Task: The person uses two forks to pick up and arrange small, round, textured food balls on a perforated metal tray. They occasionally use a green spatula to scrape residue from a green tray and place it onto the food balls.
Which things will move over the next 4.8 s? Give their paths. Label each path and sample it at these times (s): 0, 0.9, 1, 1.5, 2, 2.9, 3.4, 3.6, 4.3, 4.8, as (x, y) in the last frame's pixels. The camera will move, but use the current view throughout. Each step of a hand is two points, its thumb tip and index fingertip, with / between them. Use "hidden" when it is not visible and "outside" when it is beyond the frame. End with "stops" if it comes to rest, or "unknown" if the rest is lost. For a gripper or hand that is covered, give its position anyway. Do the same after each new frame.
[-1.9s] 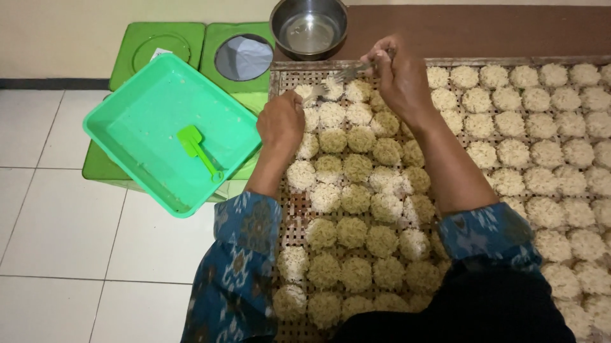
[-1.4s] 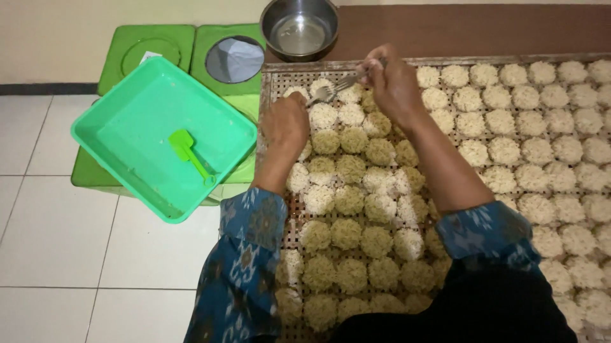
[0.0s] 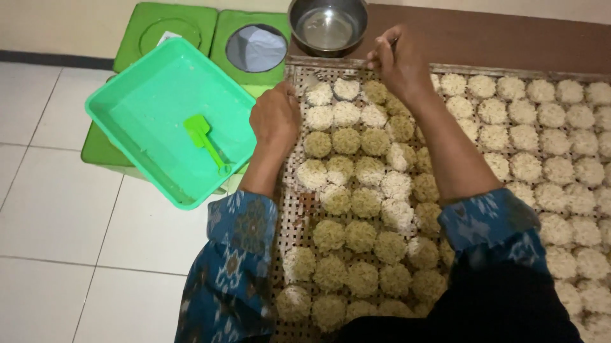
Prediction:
small silver fork: hidden (305, 86) (304, 88) (293, 97) (295, 102) (307, 104) (294, 102) stops
large dark metal fork: (368, 65) (351, 71) (352, 77) (359, 76) (341, 83) (342, 83) (345, 70) (337, 79) (338, 83) (333, 87)
left hand: (288, 101)/(291, 97) (287, 103)/(290, 98) (285, 102)/(289, 99) (277, 107)/(281, 111) (278, 115)/(284, 120) (289, 113)/(292, 119) (277, 115)/(282, 115) (276, 121)/(283, 120) (276, 115)/(284, 126) (278, 115)/(286, 123)
right hand: (382, 37)/(381, 44) (367, 44)/(363, 48) (371, 49)/(367, 53) (380, 52)/(375, 59) (357, 62)/(354, 68) (360, 59)/(354, 67) (361, 56)/(356, 62) (352, 67)/(349, 71) (349, 70)/(348, 77) (345, 69)/(342, 75)

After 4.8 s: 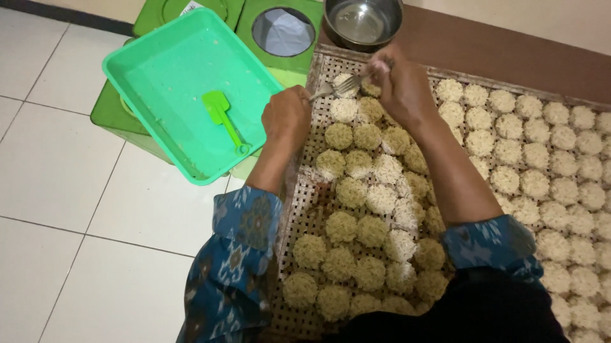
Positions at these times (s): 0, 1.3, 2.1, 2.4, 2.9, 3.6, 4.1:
small silver fork: (320, 92) (358, 87) (368, 89) (367, 90) (367, 92) (362, 101) (369, 123)
large dark metal fork: (362, 77) (395, 68) (433, 72) (446, 67) (427, 86) (421, 96) (426, 101)
left hand: (300, 99)/(306, 108) (332, 87)/(340, 87) (346, 92)/(351, 102) (344, 98)/(350, 103) (347, 97)/(351, 104) (345, 99)/(346, 119) (350, 117)/(351, 121)
right hand: (377, 60)/(373, 66) (421, 46)/(414, 54) (455, 51)/(449, 61) (460, 59)/(453, 68) (441, 76)/(436, 81) (432, 86)/(426, 94) (441, 71)/(438, 86)

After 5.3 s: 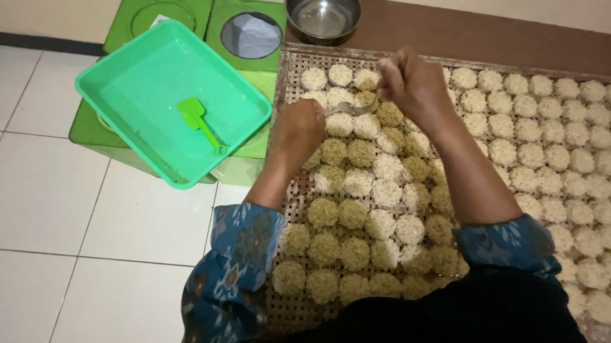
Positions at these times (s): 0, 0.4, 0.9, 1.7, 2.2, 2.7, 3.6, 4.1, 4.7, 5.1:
small silver fork: (337, 109) (333, 110) (341, 122) (348, 132) (347, 135) (348, 138) (352, 132) (332, 120) (324, 123) (322, 123)
large dark metal fork: (372, 103) (374, 110) (393, 102) (406, 114) (390, 132) (378, 131) (379, 119) (399, 106) (370, 109) (378, 108)
left hand: (312, 112)/(315, 128) (313, 115)/(315, 134) (319, 120)/(321, 133) (325, 136)/(332, 143) (325, 139)/(333, 147) (327, 137)/(331, 150) (331, 133)/(332, 141) (314, 133)/(320, 132) (300, 136)/(308, 132) (298, 136)/(306, 131)
right hand: (383, 63)/(386, 78) (382, 77)/(384, 91) (412, 71)/(409, 85) (424, 95)/(425, 103) (394, 106)/(402, 116) (373, 108)/(382, 117) (380, 95)/(380, 102) (427, 89)/(424, 96) (376, 99)/(377, 107) (388, 85)/(393, 91)

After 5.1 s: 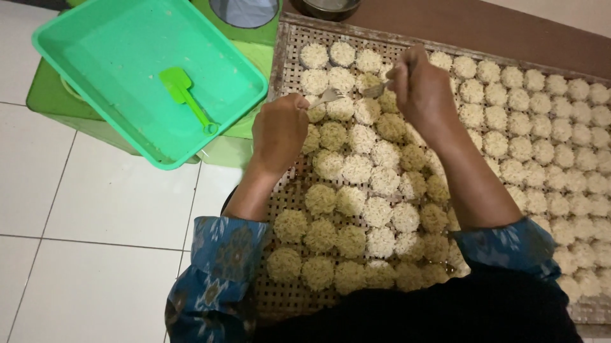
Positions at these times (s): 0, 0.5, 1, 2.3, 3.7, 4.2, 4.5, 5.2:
small silver fork: (324, 98) (330, 108) (354, 125) (346, 128) (351, 119) (336, 113) (347, 127) (351, 121)
large dark metal fork: (385, 86) (438, 73) (427, 107) (414, 116) (404, 87) (389, 103) (411, 109) (433, 130)
left hand: (298, 112)/(306, 107) (305, 120)/(310, 119) (330, 139)/(336, 135) (326, 142)/(332, 141) (327, 122)/(342, 127) (313, 131)/(320, 130) (329, 130)/(335, 132) (321, 132)/(332, 128)
right hand: (399, 61)/(402, 67) (469, 54)/(466, 58) (451, 101)/(444, 107) (447, 108)/(441, 108) (428, 73)/(418, 83) (404, 96)/(395, 98) (440, 93)/(426, 101) (469, 117)/(461, 130)

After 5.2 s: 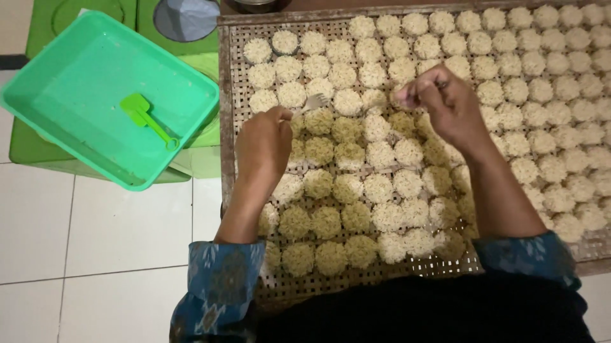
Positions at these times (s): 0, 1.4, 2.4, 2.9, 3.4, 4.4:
small silver fork: (308, 106) (347, 181) (348, 174) (346, 184) (344, 187) (314, 186)
large dark metal fork: (391, 100) (410, 175) (419, 176) (410, 179) (401, 183) (376, 162)
left hand: (280, 123)/(292, 116) (325, 200)/(329, 188) (324, 190)/(329, 183) (322, 201)/(328, 193) (320, 204)/(324, 198) (290, 208)/(297, 197)
right hand: (423, 79)/(418, 94) (458, 186)/(447, 183) (473, 200)/(458, 193) (456, 194)/(440, 191) (443, 190)/(430, 188) (408, 167)/(402, 170)

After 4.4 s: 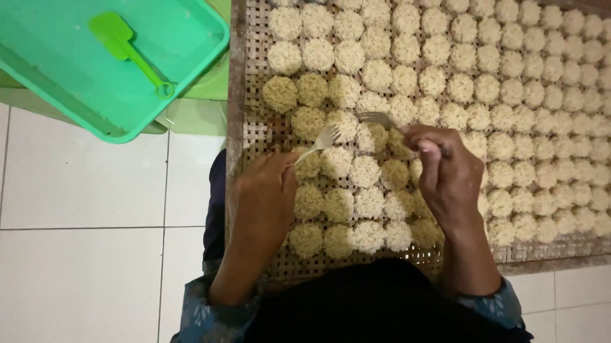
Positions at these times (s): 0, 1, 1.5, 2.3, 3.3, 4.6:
small silver fork: (318, 145) (313, 147) (312, 149) (284, 156) (282, 148) (272, 143)
large dark metal fork: (393, 125) (398, 130) (391, 142) (387, 140) (346, 143) (343, 116)
left hand: (288, 169)/(296, 156) (286, 168)/(292, 154) (283, 168)/(290, 154) (255, 188)/(260, 172) (259, 170)/(265, 157) (251, 165)/(259, 155)
right hand: (431, 135)/(421, 137) (428, 142)/(423, 143) (414, 153)/(411, 154) (422, 162)/(415, 159) (394, 162)/(384, 160) (379, 141)/(370, 139)

